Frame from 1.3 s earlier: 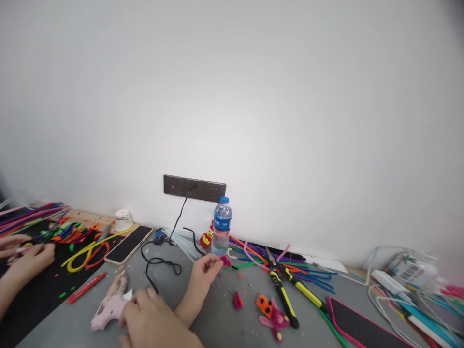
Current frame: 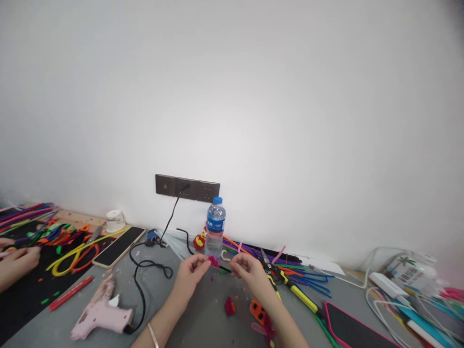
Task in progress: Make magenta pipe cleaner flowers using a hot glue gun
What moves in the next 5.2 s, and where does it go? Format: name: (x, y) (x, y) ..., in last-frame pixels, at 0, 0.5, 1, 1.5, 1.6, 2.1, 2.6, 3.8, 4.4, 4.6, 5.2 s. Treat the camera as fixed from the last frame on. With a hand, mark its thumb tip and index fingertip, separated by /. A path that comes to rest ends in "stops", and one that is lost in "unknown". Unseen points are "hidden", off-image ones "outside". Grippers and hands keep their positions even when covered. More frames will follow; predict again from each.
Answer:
small magenta pipe cleaner petal: (214, 261) (216, 263) (217, 264) (216, 265) (217, 265) (217, 265) (219, 268) stops
left hand: (212, 260)/(209, 267) (212, 262)/(210, 268) (212, 264)/(210, 270) (212, 263)/(209, 270) (212, 263)/(209, 270) (213, 264)/(210, 271) (216, 267)/(212, 274) stops
right hand: (229, 260)/(233, 267) (232, 261)/(233, 265) (241, 252)/(244, 261) (289, 241)/(288, 250) (277, 242)/(277, 248) (237, 256)/(236, 254) (225, 263)/(229, 270) stops

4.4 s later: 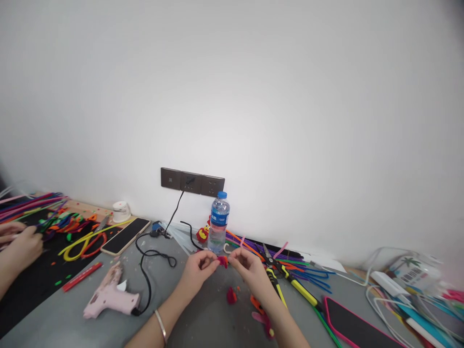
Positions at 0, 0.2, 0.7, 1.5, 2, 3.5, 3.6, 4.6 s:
right hand: (229, 256)/(231, 262) (228, 257)/(230, 264) (228, 258)/(230, 264) (228, 260)/(230, 265) (227, 259)/(229, 264) (232, 265)/(230, 267) stops

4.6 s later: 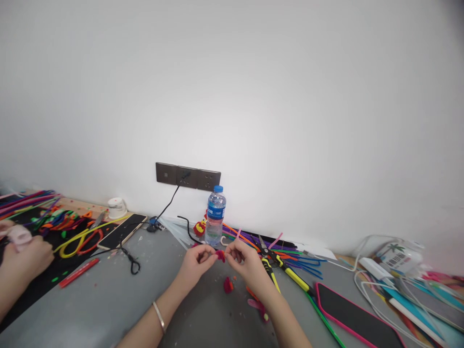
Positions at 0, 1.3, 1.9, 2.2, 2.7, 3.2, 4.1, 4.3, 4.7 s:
right hand: (229, 256)/(227, 258) (229, 256)/(227, 258) (229, 247)/(229, 252) (223, 252)/(225, 253) (225, 254)/(224, 256) (240, 241)/(242, 248) (229, 289)/(228, 281) (229, 295)/(227, 282) (229, 294)/(224, 286)

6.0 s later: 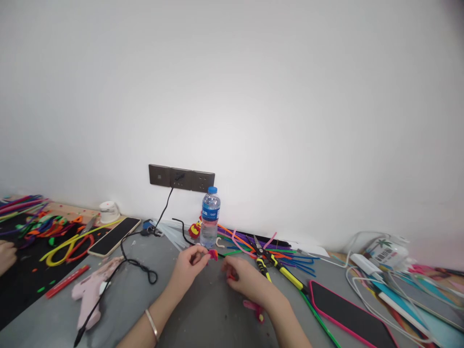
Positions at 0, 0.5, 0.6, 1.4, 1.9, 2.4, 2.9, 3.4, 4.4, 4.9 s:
small magenta pipe cleaner petal: (213, 254) (213, 254) (213, 255) (212, 254) (213, 265) (216, 276) (212, 275) stops
small magenta pipe cleaner petal: (230, 274) (231, 281) (230, 282) (224, 270) (228, 278) (229, 282) (225, 280) stops
left hand: (208, 254)/(206, 260) (209, 254)/(207, 259) (209, 255)/(206, 260) (208, 254)/(206, 259) (210, 264)/(209, 268) (211, 274)/(211, 278) (205, 263)/(203, 275) (204, 258)/(201, 273) (187, 245)/(188, 246) (191, 246)/(191, 247)
right hand: (234, 282)/(223, 275) (237, 294)/(225, 279) (236, 293)/(225, 280) (227, 275)/(221, 259) (232, 281)/(222, 263) (235, 284)/(225, 270) (234, 280)/(225, 272) (238, 280)/(226, 270) (244, 240)/(252, 254) (249, 255)/(246, 256)

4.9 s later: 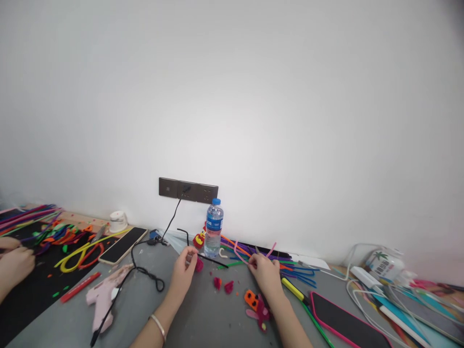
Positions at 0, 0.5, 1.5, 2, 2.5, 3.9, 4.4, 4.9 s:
long light pink pipe cleaner: (267, 255) (255, 240) (232, 241) (239, 253) (237, 253) (238, 253) (238, 266) (235, 280)
left hand: (197, 254)/(197, 255) (200, 255)/(201, 256) (207, 257)/(209, 258) (212, 263)/(215, 259) (222, 284)/(214, 273) (217, 273)/(219, 275) (214, 264)/(212, 260) (211, 261)/(208, 260)
right hand: (252, 265)/(249, 266) (251, 246)/(248, 249) (232, 253)/(231, 251) (222, 261)/(220, 272) (223, 267)/(215, 264) (226, 263)/(227, 270) (215, 268)/(221, 273) (213, 271)/(219, 273)

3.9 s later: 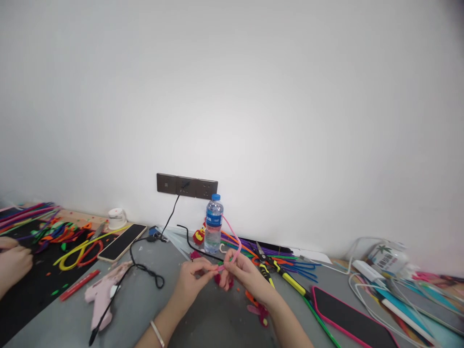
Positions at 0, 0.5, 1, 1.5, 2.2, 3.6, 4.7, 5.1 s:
long light pink pipe cleaner: (239, 249) (239, 262) (235, 276) (231, 263) (235, 256) (270, 252) (276, 247) (257, 239)
larger magenta pipe cleaner flower piece: (195, 256) hidden hidden hidden hidden (211, 253) (222, 267) (221, 270)
left hand: (217, 270)/(219, 272) (213, 261)/(212, 257) (210, 258)/(208, 257) (207, 255)/(202, 249) (217, 262)/(210, 264) (208, 253)/(205, 245) (221, 274)/(218, 263) (225, 279)/(217, 264)
right hand: (226, 260)/(227, 266) (215, 265)/(221, 270) (213, 268)/(219, 270) (235, 257)/(234, 259) (235, 267)/(229, 262) (261, 249)/(260, 249) (259, 257)/(251, 251) (262, 244)/(258, 233)

